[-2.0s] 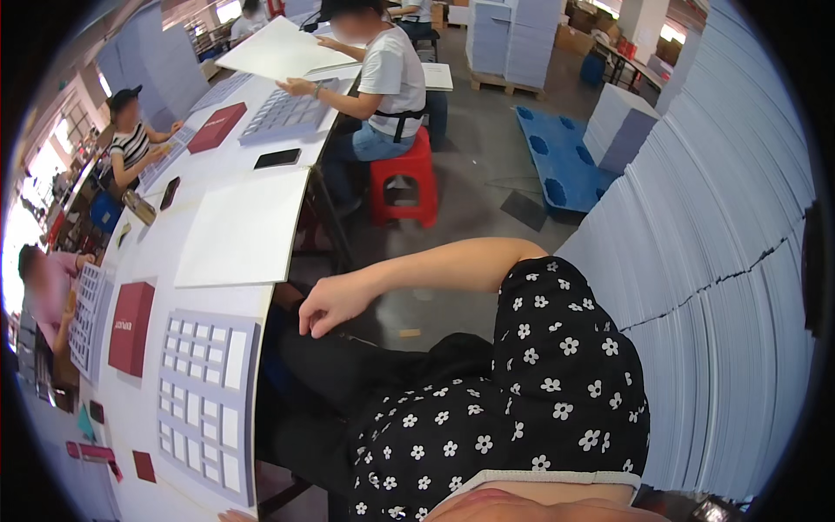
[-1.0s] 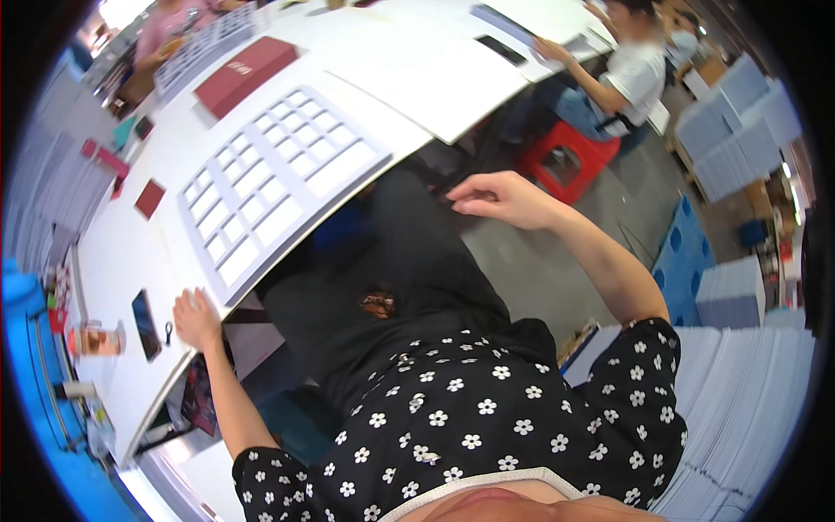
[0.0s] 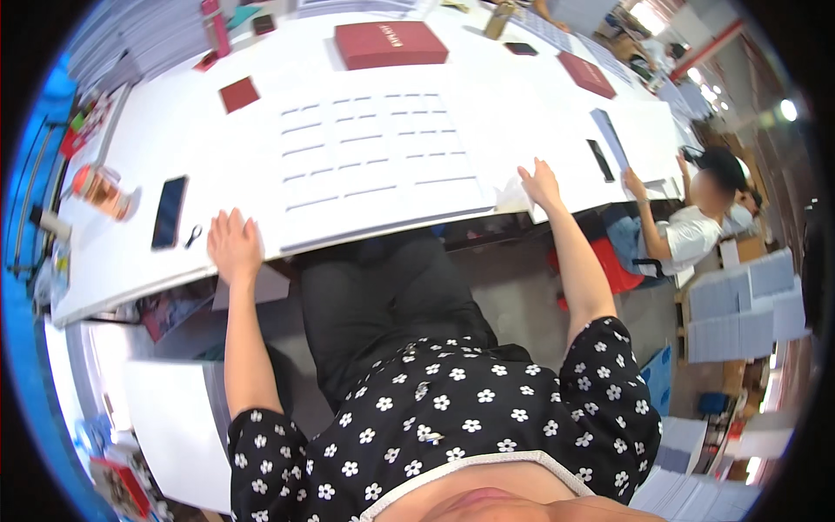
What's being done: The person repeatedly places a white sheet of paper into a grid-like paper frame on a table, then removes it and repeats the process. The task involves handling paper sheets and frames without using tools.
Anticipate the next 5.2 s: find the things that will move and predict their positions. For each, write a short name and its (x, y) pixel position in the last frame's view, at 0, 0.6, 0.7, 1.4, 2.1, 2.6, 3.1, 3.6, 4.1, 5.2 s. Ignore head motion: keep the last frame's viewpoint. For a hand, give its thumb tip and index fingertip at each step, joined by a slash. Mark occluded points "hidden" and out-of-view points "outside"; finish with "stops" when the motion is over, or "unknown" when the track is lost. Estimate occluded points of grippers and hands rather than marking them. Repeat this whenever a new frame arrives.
white paper sheet: (528, 137) (528, 137) (528, 137) (543, 160) (538, 128) (381, 144) (375, 146) (379, 150) (376, 150) (366, 166)
left hand: (249, 222)/(233, 210) (246, 230)/(231, 215) (245, 231)/(231, 216) (230, 234)/(220, 221) (218, 197)/(224, 188) (249, 190)/(250, 181) (272, 206)/(258, 190) (273, 205)/(262, 188) (276, 204)/(264, 186) (282, 211)/(267, 194)
right hand: (518, 168)/(537, 158) (514, 187)/(530, 171) (513, 186)/(529, 171) (534, 219)/(552, 206) (564, 204)/(562, 204) (493, 173)/(486, 167) (482, 196)/(481, 179) (479, 198)/(476, 181) (477, 199)/(480, 181) (457, 236)/(461, 197)

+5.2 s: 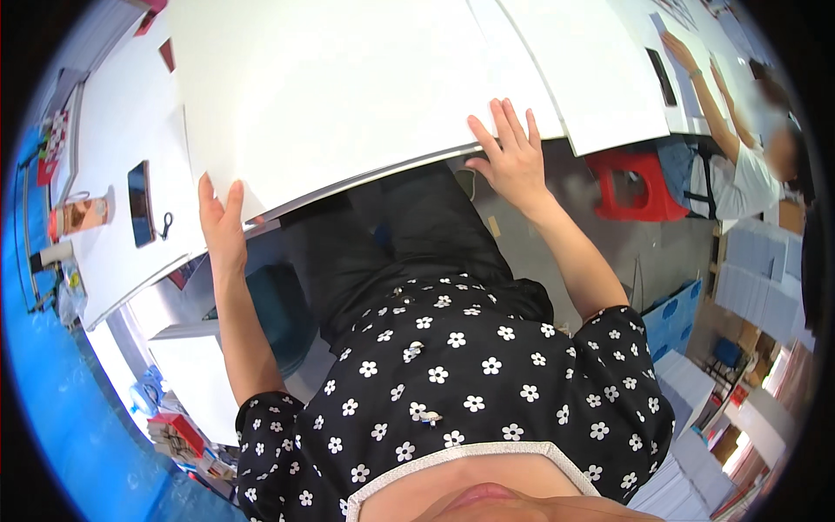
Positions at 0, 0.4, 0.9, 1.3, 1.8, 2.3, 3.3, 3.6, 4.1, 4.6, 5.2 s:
white paper sheet: (333, 91) (333, 91) (346, 95) (346, 101) (349, 94) (346, 86) (354, 101) (353, 101) (351, 84) stops
left hand: (236, 180)/(220, 161) (242, 181)/(227, 162) (246, 181)/(225, 156) (245, 185)/(232, 155) (249, 186)/(230, 161) (251, 186)/(234, 157) (258, 66)/(234, 58) (257, 66)/(237, 53) (251, 66)/(232, 52) (381, 202)/(392, 146) (212, 145)/(196, 128)
right hand: (469, 163)/(471, 117) (403, 203)/(387, 153) (406, 197)/(383, 158) (410, 193)/(386, 158) (411, 193)/(389, 156) (409, 192)/(393, 155) (278, 78)/(271, 37) (368, 4)/outside (431, 124)/(452, 71) (412, 163)/(422, 96) (417, 166)/(423, 97)

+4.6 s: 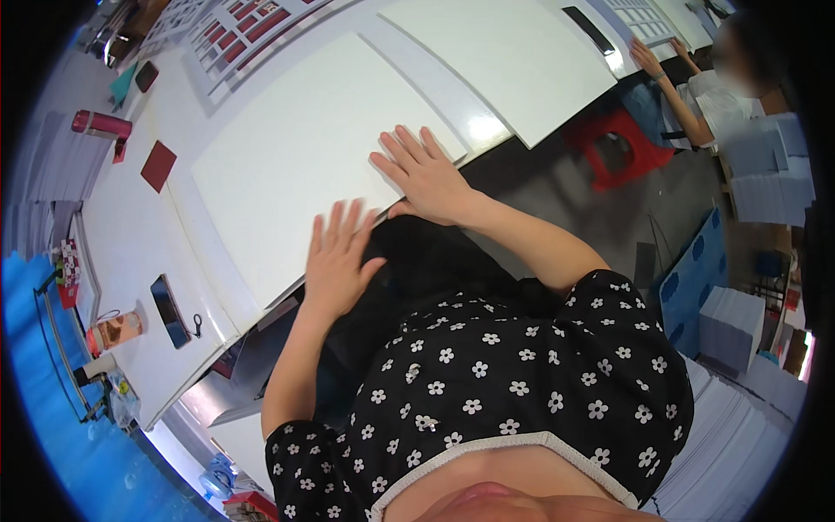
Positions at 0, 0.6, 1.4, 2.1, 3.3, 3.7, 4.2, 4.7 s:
lavender grid paper frame: (254, 33) (254, 33) (259, 13) (260, 111) (318, 160) (319, 154) stops
left hand: (375, 258)/(367, 207) (219, 246)/(200, 235) (228, 252)/(210, 243) (226, 244)/(208, 238) (264, 300)/(249, 287) (276, 298)/(252, 290) (246, 381)/(225, 389) (278, 416)/(256, 407)
right hand: (392, 215)/(377, 154) (397, 216)/(379, 154) (324, 27)/(277, 4) (375, 146)/(314, 109) (452, 153)/(465, 109) (471, 152)/(472, 136) (509, 119)/(506, 108) (441, 159)/(430, 152)

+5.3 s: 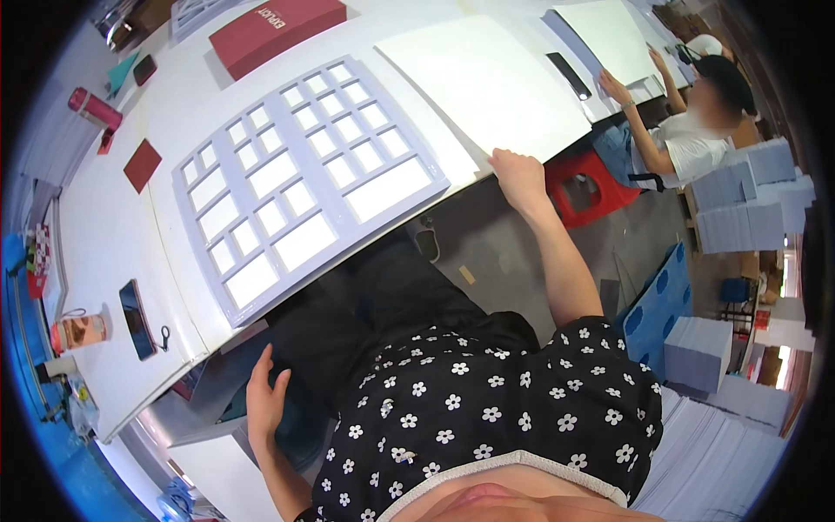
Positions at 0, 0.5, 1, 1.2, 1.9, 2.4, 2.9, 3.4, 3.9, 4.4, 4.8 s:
white paper sheet: (485, 89) (497, 95) (419, 47) (273, 127) (269, 178) (284, 171) (285, 169) (285, 174) (284, 183) (281, 189) (288, 194)
left hand: (285, 373)/(267, 347) (317, 362)/(304, 329) (242, 315)/(257, 291) (145, 326)/(176, 287) (190, 294)/(184, 278) (198, 283)/(192, 267) (196, 277)/(193, 263) (200, 274)/(192, 259) (206, 278)/(198, 264) stops
right hand: (497, 162)/(506, 163) (552, 180)/(566, 180) (512, 143)/(508, 141) (456, 161)/(440, 149) (427, 160)/(422, 143) (432, 172)/(429, 155) (433, 172)/(430, 155) (434, 187)/(442, 147) (414, 235)/(398, 198) (372, 284)/(344, 243) (379, 277)/(349, 242)

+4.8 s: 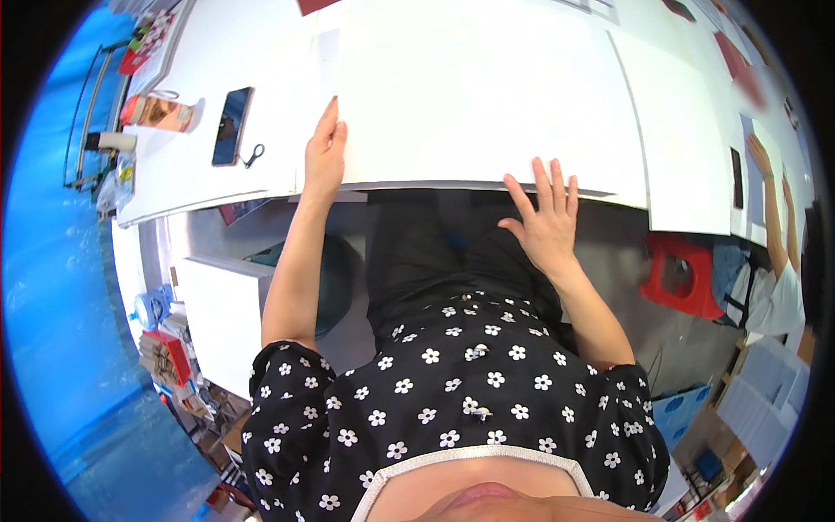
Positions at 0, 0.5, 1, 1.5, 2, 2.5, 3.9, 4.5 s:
left hand: (342, 123)/(340, 101) (349, 128)/(345, 103) (336, 131)/(336, 106) (333, 132)/(330, 108) (331, 137)/(327, 112) (348, 139)/(347, 113) (347, 131)/(348, 108) (343, 149)/(342, 125)
right hand: (504, 224)/(505, 177) (507, 222)/(507, 176) (510, 217)/(539, 166) (552, 122)/(579, 97) (541, 38)/(559, 25) (481, 30)/(504, 8) (599, 68)/(616, 41) outside

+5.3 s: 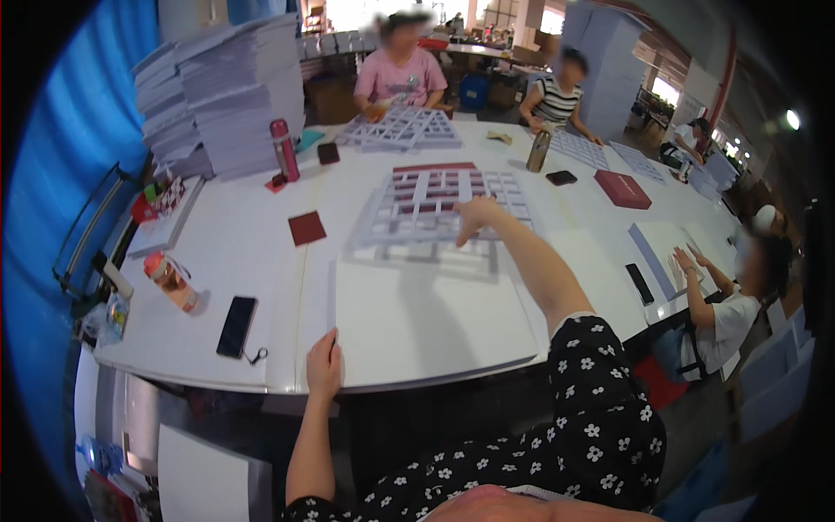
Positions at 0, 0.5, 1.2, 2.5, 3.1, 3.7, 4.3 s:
white paper sheet: (587, 274) (587, 274) (587, 274) (583, 290) (585, 286) (592, 298) (594, 288)
lavender grid paper frame: (446, 206) (435, 304) (434, 309) stops
left hand: (336, 348)/(333, 332) (339, 345)/(339, 331) (334, 374)/(321, 351) (295, 363)/(298, 350) (314, 366)/(318, 355) (322, 370)/(326, 359) (318, 369)/(325, 360)
right hand: (462, 247)/(458, 207) (486, 367)/(471, 316) (516, 353)/(532, 312) (563, 362)/(573, 359) (594, 345)/(594, 342) (615, 373)/(620, 370) (639, 349)/(645, 351)

